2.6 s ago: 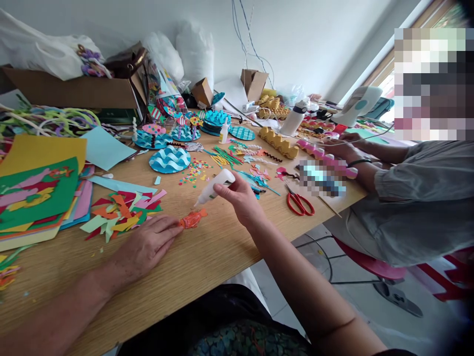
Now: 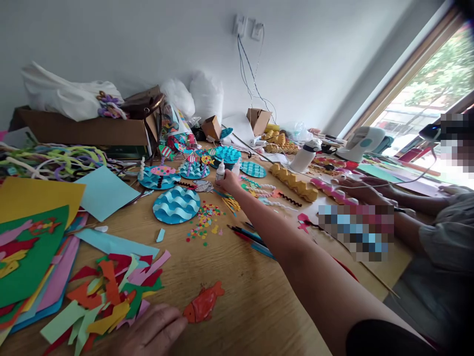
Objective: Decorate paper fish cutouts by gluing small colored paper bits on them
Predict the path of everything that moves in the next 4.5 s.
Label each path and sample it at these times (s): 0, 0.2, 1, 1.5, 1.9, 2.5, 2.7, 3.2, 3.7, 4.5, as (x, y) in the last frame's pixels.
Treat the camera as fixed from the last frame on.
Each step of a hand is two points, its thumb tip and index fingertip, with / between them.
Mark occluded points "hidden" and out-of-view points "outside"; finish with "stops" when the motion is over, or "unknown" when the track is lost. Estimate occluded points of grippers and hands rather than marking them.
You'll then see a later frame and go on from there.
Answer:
right hand: (216, 183)/(220, 177) (220, 181)/(223, 176) (224, 241)/(216, 242) (213, 232)/(206, 234) (204, 232)/(199, 231) (206, 232)/(201, 231) (208, 232)/(205, 230) (206, 230)/(201, 231) (200, 236)/(197, 233) (206, 236)/(205, 237)

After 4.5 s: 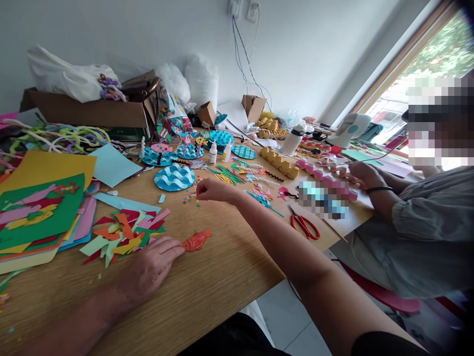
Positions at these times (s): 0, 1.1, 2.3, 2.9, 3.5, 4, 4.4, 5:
small yellow paper bit: (197, 196) hidden hidden (189, 238) (186, 244) stops
right hand: (200, 198)/(199, 199) (194, 235)/(190, 238) (193, 238)/(191, 237) (195, 233)/(190, 237) (199, 235)/(191, 240) (197, 243)/(188, 246) stops

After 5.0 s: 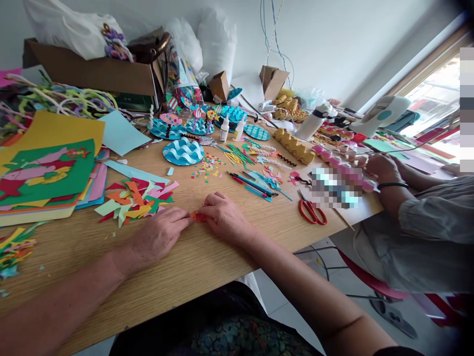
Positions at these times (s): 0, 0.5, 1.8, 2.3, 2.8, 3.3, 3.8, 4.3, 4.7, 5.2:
right hand: (203, 216)/(196, 220) (206, 212)/(196, 215) (202, 215)/(197, 220) (234, 183)/(224, 181) (210, 179)/(206, 180) (212, 180)/(206, 182) (215, 182)/(212, 181) (218, 167)/(213, 168) (212, 168)/(208, 168) (213, 168)/(210, 168)

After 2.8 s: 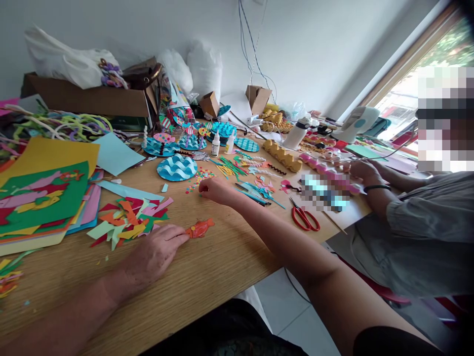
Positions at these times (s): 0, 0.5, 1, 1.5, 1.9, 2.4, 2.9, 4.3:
right hand: (204, 193)/(200, 194) (206, 194)/(200, 196) (209, 196)/(206, 195) (211, 181)/(206, 182) (206, 182)/(202, 182) (206, 182)/(203, 182) (211, 182)/(206, 182) (206, 179)/(205, 179)

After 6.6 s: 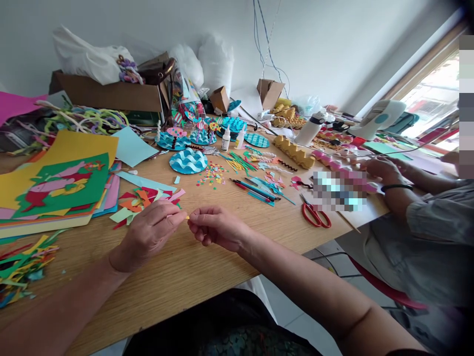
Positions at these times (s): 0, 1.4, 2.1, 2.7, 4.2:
small yellow paper bit: (187, 218) (205, 222) stops
left hand: (177, 220)/(189, 217) (185, 228)/(203, 226) stops
right hand: (190, 218)/(192, 225) (210, 223)/(208, 228) (209, 222)/(209, 227) (213, 221)/(212, 224) (213, 226)/(204, 228)

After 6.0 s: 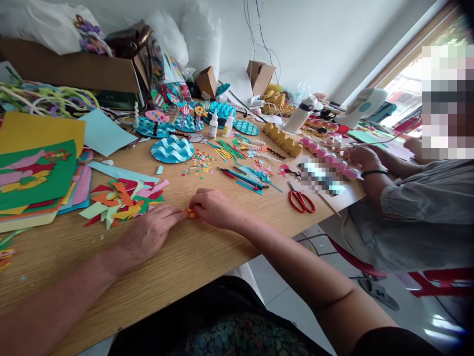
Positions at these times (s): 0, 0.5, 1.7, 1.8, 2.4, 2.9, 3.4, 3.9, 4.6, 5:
small green paper bit: hidden hidden hidden (200, 171) (201, 186) (194, 207) stops
right hand: (197, 207)/(189, 213) (197, 204)/(189, 208) (201, 170)/(200, 172) (203, 169)/(201, 172) (203, 183)/(202, 186) (200, 207)/(196, 212) (200, 209)/(197, 213) (197, 207)/(195, 211) (195, 207)/(195, 211) (197, 203)/(195, 208)

